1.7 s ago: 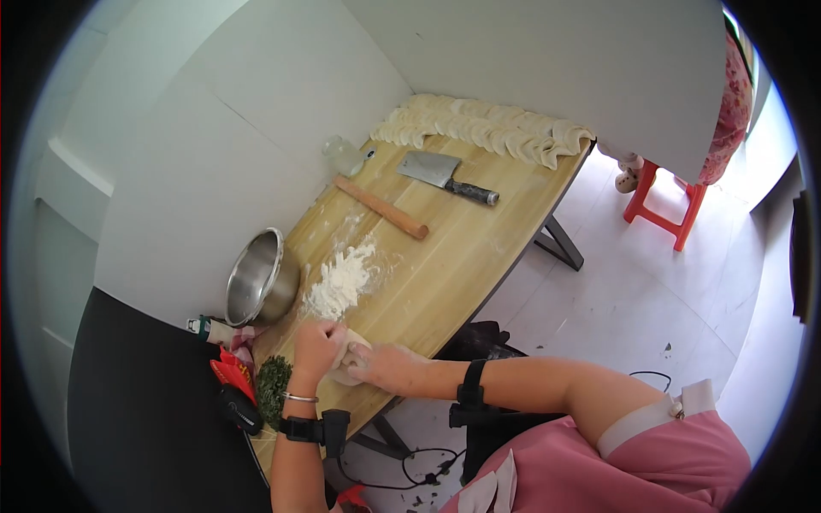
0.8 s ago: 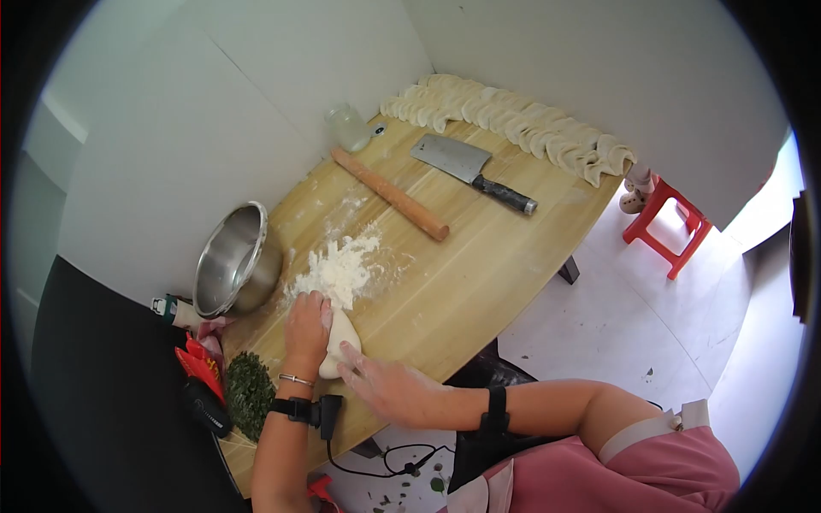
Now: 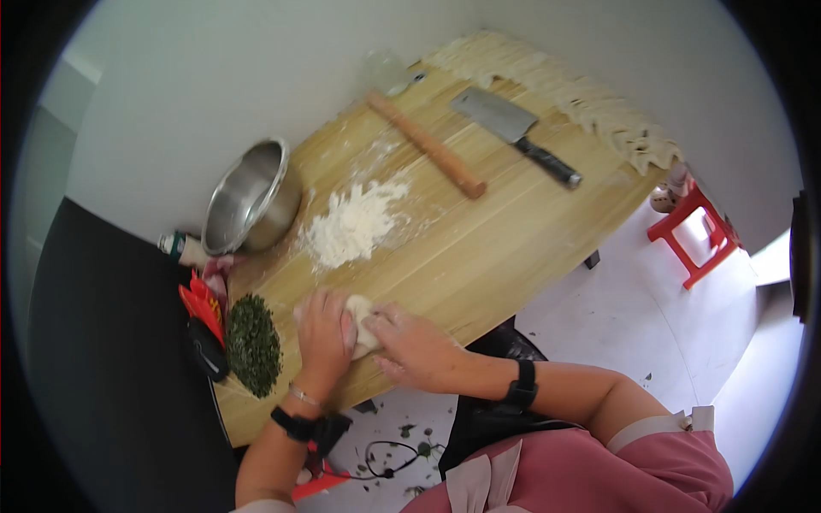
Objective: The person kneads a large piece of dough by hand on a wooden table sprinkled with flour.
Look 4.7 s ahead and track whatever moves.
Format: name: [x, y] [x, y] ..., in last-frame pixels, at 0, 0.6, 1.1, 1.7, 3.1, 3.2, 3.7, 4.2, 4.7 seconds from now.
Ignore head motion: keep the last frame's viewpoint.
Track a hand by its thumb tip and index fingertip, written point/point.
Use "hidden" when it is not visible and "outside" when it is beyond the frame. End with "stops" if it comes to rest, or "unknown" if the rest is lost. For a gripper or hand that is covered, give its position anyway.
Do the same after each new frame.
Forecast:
large lump of white dough: [355, 326] [350, 292] [369, 335] [373, 337] [364, 304] [366, 304] [388, 341] [382, 293] [368, 340]
left hand: [344, 314]/[344, 296] [331, 251]/[324, 264] [335, 330]/[340, 334] [355, 316]/[348, 303] [354, 258]/[345, 269] [352, 257]/[344, 267] [369, 312]/[371, 311] [361, 249]/[362, 270] [319, 297]/[341, 301]
right hand: [379, 364]/[367, 326] [377, 346]/[376, 294] [359, 323]/[337, 293] [406, 359]/[375, 317] [360, 311]/[374, 266] [361, 314]/[374, 272] [407, 352]/[405, 326] [380, 294]/[399, 265] [379, 329]/[359, 307]

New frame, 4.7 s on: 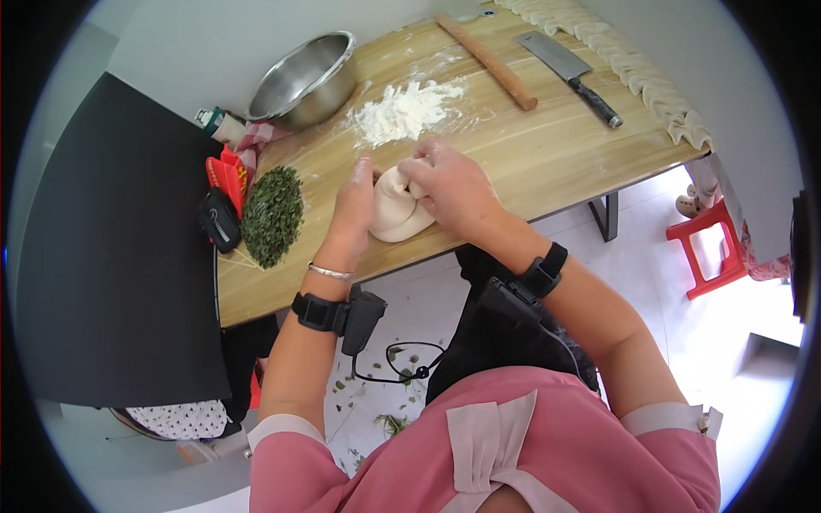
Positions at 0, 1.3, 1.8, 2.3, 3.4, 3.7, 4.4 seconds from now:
large lump of white dough: [402, 205] [380, 192] [412, 185] [402, 162] [402, 176] [384, 199] [397, 176]
left hand: [364, 156]/[382, 170] [360, 140]/[353, 157] [409, 154]/[394, 154] [397, 122]/[391, 131] [395, 128]/[388, 139] [349, 153]/[359, 166] [374, 128]/[370, 146]
right hand: [418, 192]/[405, 164] [408, 219]/[406, 204] [422, 235]/[425, 195] [440, 187]/[443, 174] [405, 181]/[416, 153] [407, 214]/[406, 176] [415, 193]/[412, 149]

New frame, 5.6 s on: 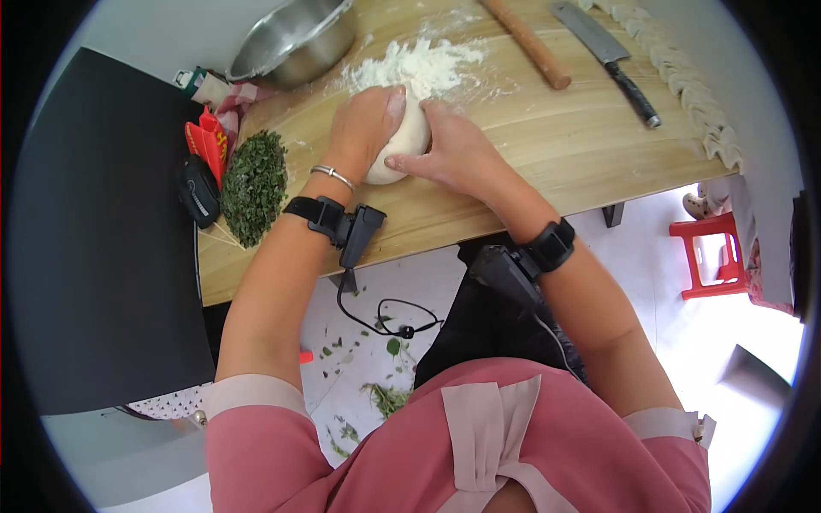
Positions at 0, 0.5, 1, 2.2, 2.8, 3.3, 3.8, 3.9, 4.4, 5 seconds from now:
large lump of white dough: [400, 139] [386, 198] [397, 150] [389, 163] [387, 203] [389, 178] [377, 159] [380, 162] [394, 179] [361, 169]
left hand: [400, 93]/[395, 106] [359, 155]/[357, 152] [385, 91]/[378, 106] [382, 100]/[373, 112] [361, 143]/[361, 139] [375, 131]/[371, 134] [352, 121]/[336, 128] [360, 139]/[341, 137] [393, 120]/[372, 130] [339, 91]/[354, 106]
right hand: [396, 162]/[422, 120] [398, 244]/[400, 221] [409, 181]/[414, 125] [394, 199]/[413, 155] [412, 244]/[413, 205] [393, 204]/[402, 148] [385, 186]/[403, 132] [395, 192]/[409, 136] [394, 198]/[413, 140] [381, 185]/[399, 146]

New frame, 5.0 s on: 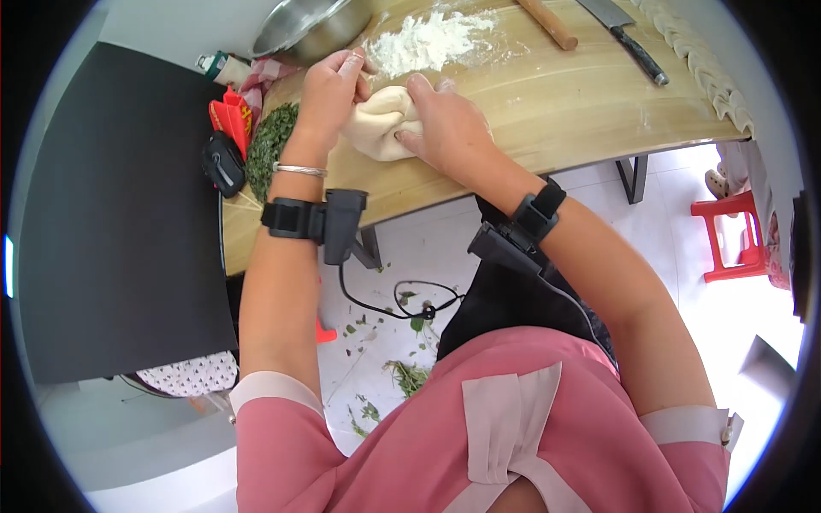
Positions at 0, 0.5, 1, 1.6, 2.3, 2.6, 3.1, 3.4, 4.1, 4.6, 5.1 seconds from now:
large lump of white dough: [382, 123] [419, 117] [409, 110] [431, 115] [420, 132] [427, 115] [420, 119] [431, 143] [413, 108] [429, 130] [426, 94]
left hand: [359, 53]/[374, 68] [394, 65]/[388, 83] [395, 49]/[398, 76] [421, 65]/[410, 82] [395, 94]/[376, 91] [404, 76]/[383, 84] [418, 59]/[420, 80] [432, 117]/[423, 97] [394, 48]/[409, 71] [408, 97]/[403, 94] [418, 50]/[402, 71]
right hand: [401, 137]/[418, 101] [441, 146]/[444, 108] [420, 125]/[435, 98] [425, 128]/[449, 89] [447, 160]/[435, 138] [456, 123]/[442, 84] [421, 138]/[436, 124] [435, 178]/[446, 141] [427, 104]/[434, 79] [455, 156]/[454, 131] [423, 108]/[441, 73]

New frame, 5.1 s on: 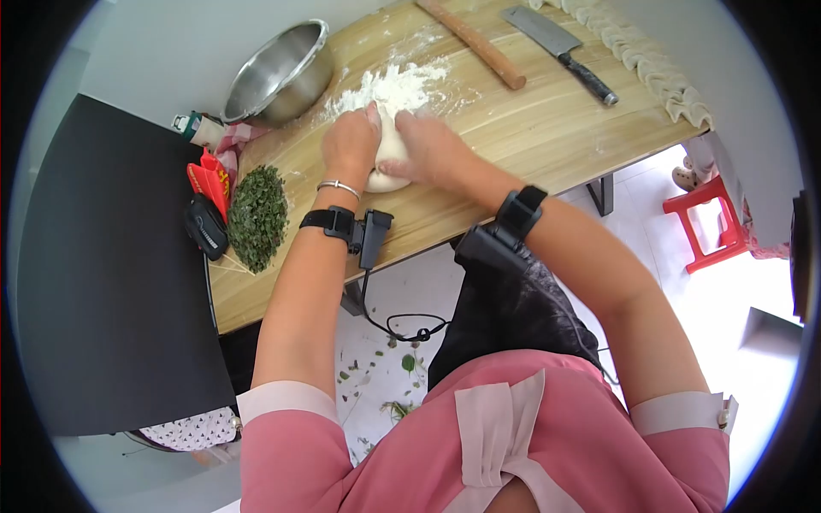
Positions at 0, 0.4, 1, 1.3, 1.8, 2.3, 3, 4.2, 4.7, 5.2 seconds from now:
large lump of white dough: [387, 153] [391, 195] [391, 158] [386, 159] [394, 199] [388, 155] [406, 211] [420, 201] [389, 173] [388, 181]
left hand: [377, 110]/[364, 131] [379, 135]/[377, 146] [367, 107]/[367, 120] [368, 104]/[360, 124] [366, 173]/[358, 171] [365, 110]/[361, 126] [325, 145]/[355, 148] [363, 221]/[345, 187] [369, 115]/[374, 116] [365, 134]/[355, 120]
right hand: [385, 168]/[399, 132] [407, 225]/[404, 184] [392, 160]/[401, 133] [386, 161]/[397, 134] [420, 219]/[407, 192] [389, 162]/[393, 130] [358, 201]/[364, 178] [368, 226]/[390, 210] [354, 173]/[354, 150] [346, 182]/[343, 159]

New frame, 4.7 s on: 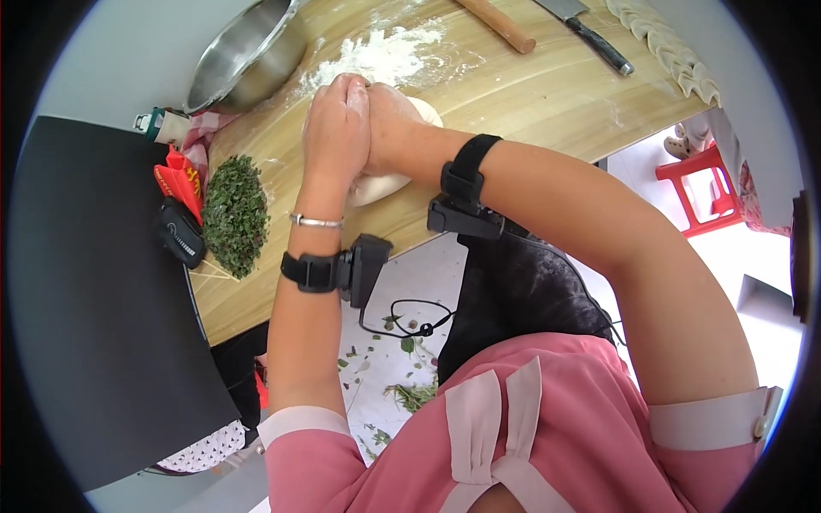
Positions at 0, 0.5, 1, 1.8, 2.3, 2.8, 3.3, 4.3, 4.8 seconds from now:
large lump of white dough: [385, 151] [387, 163] [420, 155] [371, 155] [380, 193] [364, 172] [392, 205] [370, 176] [396, 211]
left hand: [358, 85]/[363, 86] [360, 107]/[344, 91] [405, 125]/[394, 105] [304, 122]/[332, 136] [362, 120]/[357, 127] [371, 101]/[357, 124] [377, 160]/[366, 154] [351, 115]/[342, 131] [368, 169]/[363, 163]
right hand: [343, 155]/[340, 128] [334, 167]/[328, 140] [377, 184]/[372, 156] [383, 167]/[398, 130] [381, 229]/[387, 152] [375, 226]/[362, 180] [411, 250]/[394, 189] [379, 198]/[388, 126] [396, 229]/[390, 172]

